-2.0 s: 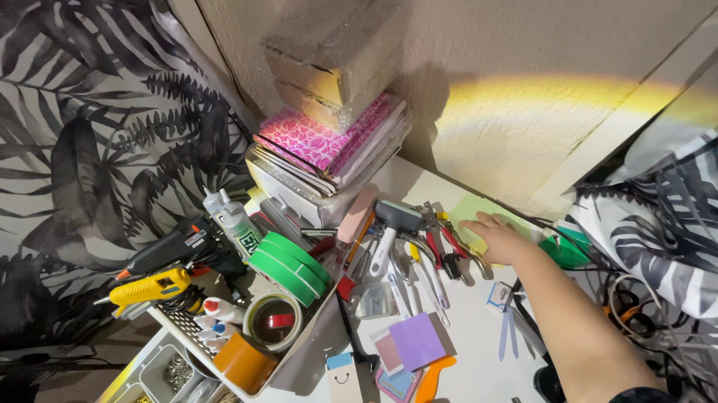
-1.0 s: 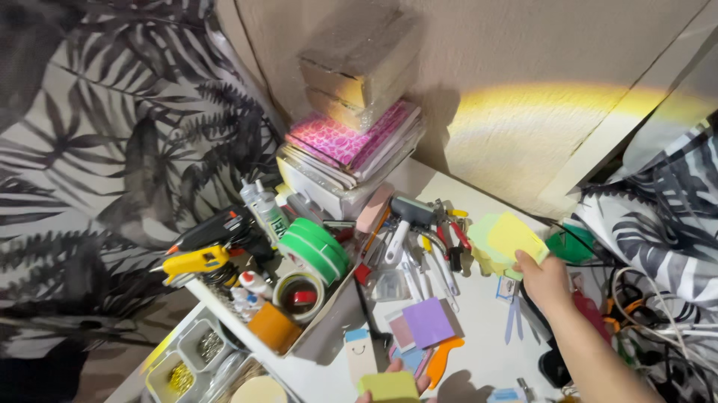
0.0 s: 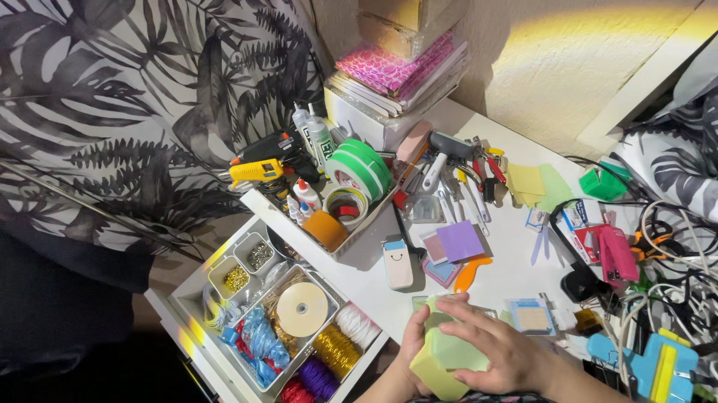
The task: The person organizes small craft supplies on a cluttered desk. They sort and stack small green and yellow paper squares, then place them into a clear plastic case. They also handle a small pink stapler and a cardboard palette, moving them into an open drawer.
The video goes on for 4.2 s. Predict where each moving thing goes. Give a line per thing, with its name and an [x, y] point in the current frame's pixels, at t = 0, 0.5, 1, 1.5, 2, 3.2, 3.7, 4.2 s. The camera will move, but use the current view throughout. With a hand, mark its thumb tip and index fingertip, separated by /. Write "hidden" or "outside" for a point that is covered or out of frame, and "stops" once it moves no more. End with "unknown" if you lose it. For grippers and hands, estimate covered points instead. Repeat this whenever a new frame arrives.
stack of green and yellow paper squares: [447, 356] [442, 352] [438, 330] [430, 334] [426, 331] [456, 331] hidden hidden
small bunch of yellow and green paper squares: [458, 341] [444, 326] hidden hidden hidden hidden hidden hidden
small bunch of yellow paper squares: [525, 184] [525, 184] [525, 184] [525, 184] [525, 184] [525, 184] [525, 184] [543, 171]
left hand: [429, 312]/[466, 302] [430, 318]/[447, 298] [420, 326]/[437, 290] [398, 311]/[428, 292] [391, 311]/[423, 290] [447, 333]/[455, 298] unknown
right hand: [453, 378]/[441, 333] [452, 372]/[452, 334] [450, 379]/[449, 327] [470, 356]/[476, 361] [477, 351]/[455, 324] [467, 368]/[447, 303] [526, 217]/[526, 187] [561, 194]/[558, 197]

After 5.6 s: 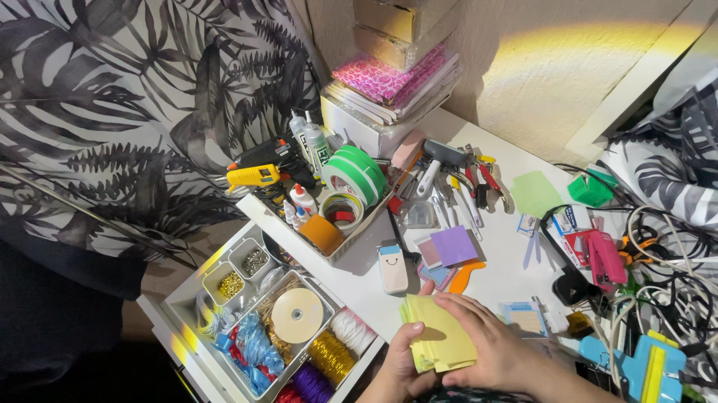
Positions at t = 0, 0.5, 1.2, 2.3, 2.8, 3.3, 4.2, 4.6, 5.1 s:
stack of green and yellow paper squares: [439, 336] [437, 345] [446, 366] [435, 330] hidden hidden [425, 339] [421, 334] [427, 330]
small bunch of yellow paper squares: [440, 331] [437, 342] [448, 366] hidden hidden hidden hidden hidden hidden
small bunch of green paper squares: [535, 194] [535, 194] [535, 194] [535, 194] [533, 190] [549, 181] [426, 321] stops
left hand: [423, 329]/[435, 293] [426, 338]/[454, 333] [417, 340]/[467, 340] [413, 319]/[440, 305] unknown
right hand: [444, 392]/[440, 308] [449, 401]/[431, 319] outside/[430, 346] [479, 289]/[481, 252] [515, 218]/[536, 191] [553, 199]/[559, 190] [451, 399]/[427, 314] [439, 378]/[439, 298] [468, 362]/[455, 291]

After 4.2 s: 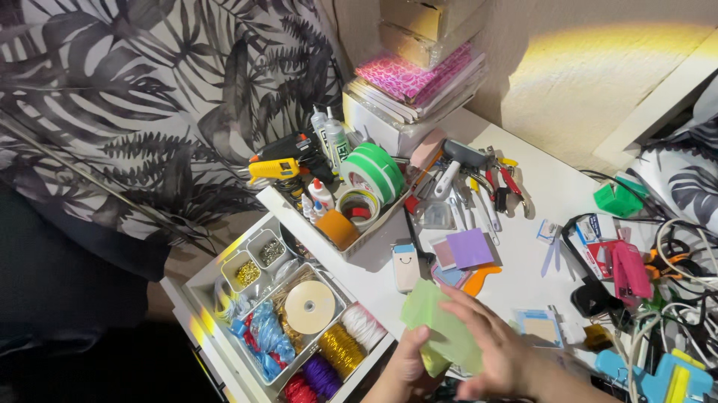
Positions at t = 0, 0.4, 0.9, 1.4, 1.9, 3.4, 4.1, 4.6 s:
stack of green and yellow paper squares: [440, 340] [436, 335] [442, 332] [441, 335] [449, 350] [391, 339] [394, 345] [436, 339]
small bunch of green paper squares: [442, 322] [437, 323] [443, 324] [442, 325] [457, 341] hidden hidden hidden
clear plastic case: [443, 320] [443, 320] [443, 320] [443, 320] [443, 320] [443, 320] [529, 272] [518, 270]
left hand: [427, 335]/[451, 310] [412, 325]/[444, 310] [416, 334]/[444, 313] [395, 330]/[460, 319] [410, 320]/[472, 325] [354, 328]/[393, 307] [386, 331]/[394, 312] [415, 324]/[424, 307]
right hand: [464, 402]/[443, 315] [452, 380]/[456, 300] [483, 366]/[473, 294] [451, 366]/[451, 299] [464, 371]/[454, 303] [463, 326]/[472, 297] [549, 287]/[563, 265] [434, 353]/[437, 320]

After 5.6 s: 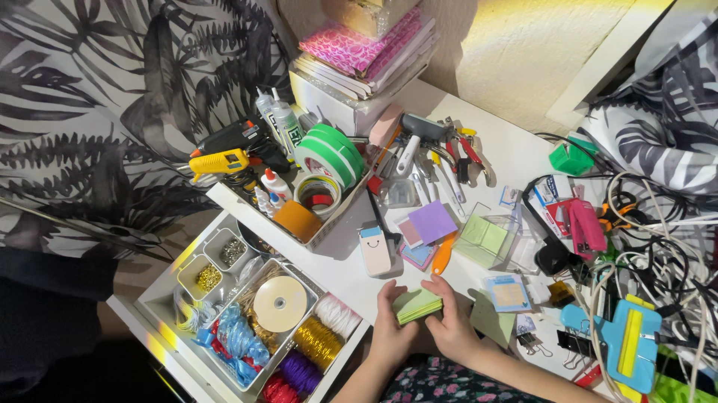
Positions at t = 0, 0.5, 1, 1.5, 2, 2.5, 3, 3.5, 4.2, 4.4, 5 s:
stack of green and yellow paper squares: [417, 306] [410, 304] [402, 315] [400, 317] [408, 308] [418, 304] [412, 307] [420, 302] [414, 302] [414, 307] [398, 312]
green paper square with writing: [491, 320] [483, 310] [510, 269] [482, 235] stops
left hand: [412, 328]/[396, 289] [406, 318]/[395, 300] [395, 319]/[380, 298] [390, 329]/[386, 305] [401, 321]/[392, 302] [413, 326]/[403, 298] [402, 328]/[404, 303] [414, 324]/[403, 291] [402, 323]/[391, 295] [397, 326]/[399, 310] [393, 339]/[396, 308]
right hand: [432, 321]/[434, 284] [465, 332]/[474, 306] [523, 263]/[517, 254] [491, 214]/[488, 212] [455, 269]/[453, 250] [433, 319]/[430, 284] [434, 317]/[418, 301] [438, 318]/[427, 301] [425, 314]/[423, 296] [429, 318]/[423, 302] [423, 233]/[425, 202]

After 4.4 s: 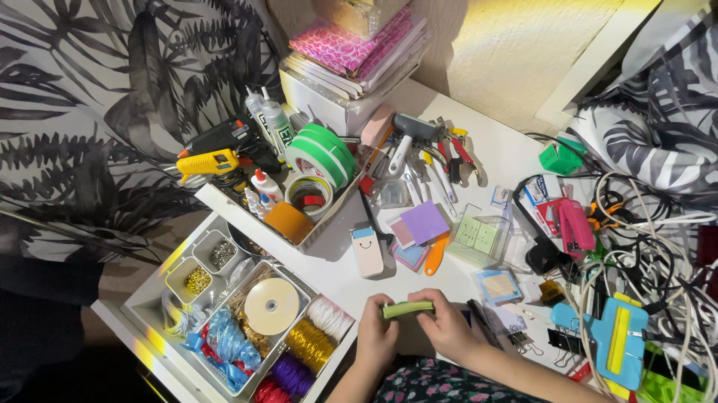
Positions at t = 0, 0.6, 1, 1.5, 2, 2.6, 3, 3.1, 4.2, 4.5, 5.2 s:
stack of green and yellow paper squares: [407, 309] [391, 314] [388, 321] [395, 321] [402, 324] [414, 307] [410, 306] [410, 304] [407, 310] [411, 306] [408, 315]
purple sticky note pad: [424, 223] [413, 220] [417, 220] [471, 223] [476, 237] stops
left hand: [390, 328]/[392, 312] [386, 342]/[389, 310] [378, 335]/[387, 304] [386, 339]/[396, 306] [393, 335]/[391, 313] [399, 331]/[399, 301] [400, 329]/[400, 307] [395, 325]/[400, 313] [389, 334]/[397, 318] [398, 329]/[399, 308] [391, 336]/[396, 318]
right hand: [422, 320]/[416, 304] [416, 234]/[417, 203] [436, 220]/[433, 200] [488, 247]/[483, 235] [455, 268]/[453, 247] [428, 320]/[419, 296] [426, 322]/[418, 302] [427, 320]/[419, 296] [425, 326]/[413, 301] [427, 322]/[411, 304] [430, 330]/[410, 312]

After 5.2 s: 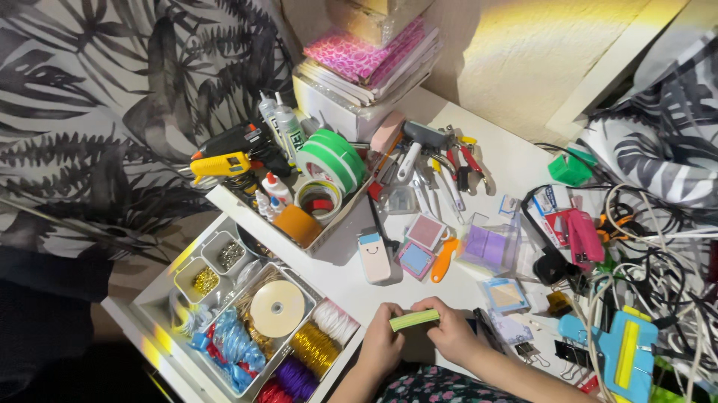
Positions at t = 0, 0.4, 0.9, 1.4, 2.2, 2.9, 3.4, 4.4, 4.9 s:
stack of green and yellow paper squares: [414, 320] [426, 303] [494, 239] [487, 237] [492, 241] stops
blue-bordered beige memo pad: [506, 296] [506, 296] [506, 296] [506, 296] [506, 296] [505, 292] [438, 333] [417, 315] [380, 307]
lavender patterned memo pad: [512, 327] [512, 327] [512, 327] [512, 327] [512, 327] [512, 327] [512, 327] [431, 320] [396, 317]
left hand: [397, 341]/[402, 323] [414, 326]/[405, 312] [405, 335]/[404, 315] [405, 334]/[405, 317] [403, 338]/[407, 319] [410, 343]/[416, 325] [432, 337]/[439, 328] [403, 316]/[413, 307] [390, 333]/[390, 309]
right hand: [436, 336]/[416, 317] [445, 308]/[436, 286] [511, 240]/[494, 230] [497, 244]/[495, 230] [504, 249]/[509, 234] [517, 303]/[497, 291] [473, 355]/[462, 319] [487, 310]/[489, 301] [413, 283]/[416, 266]

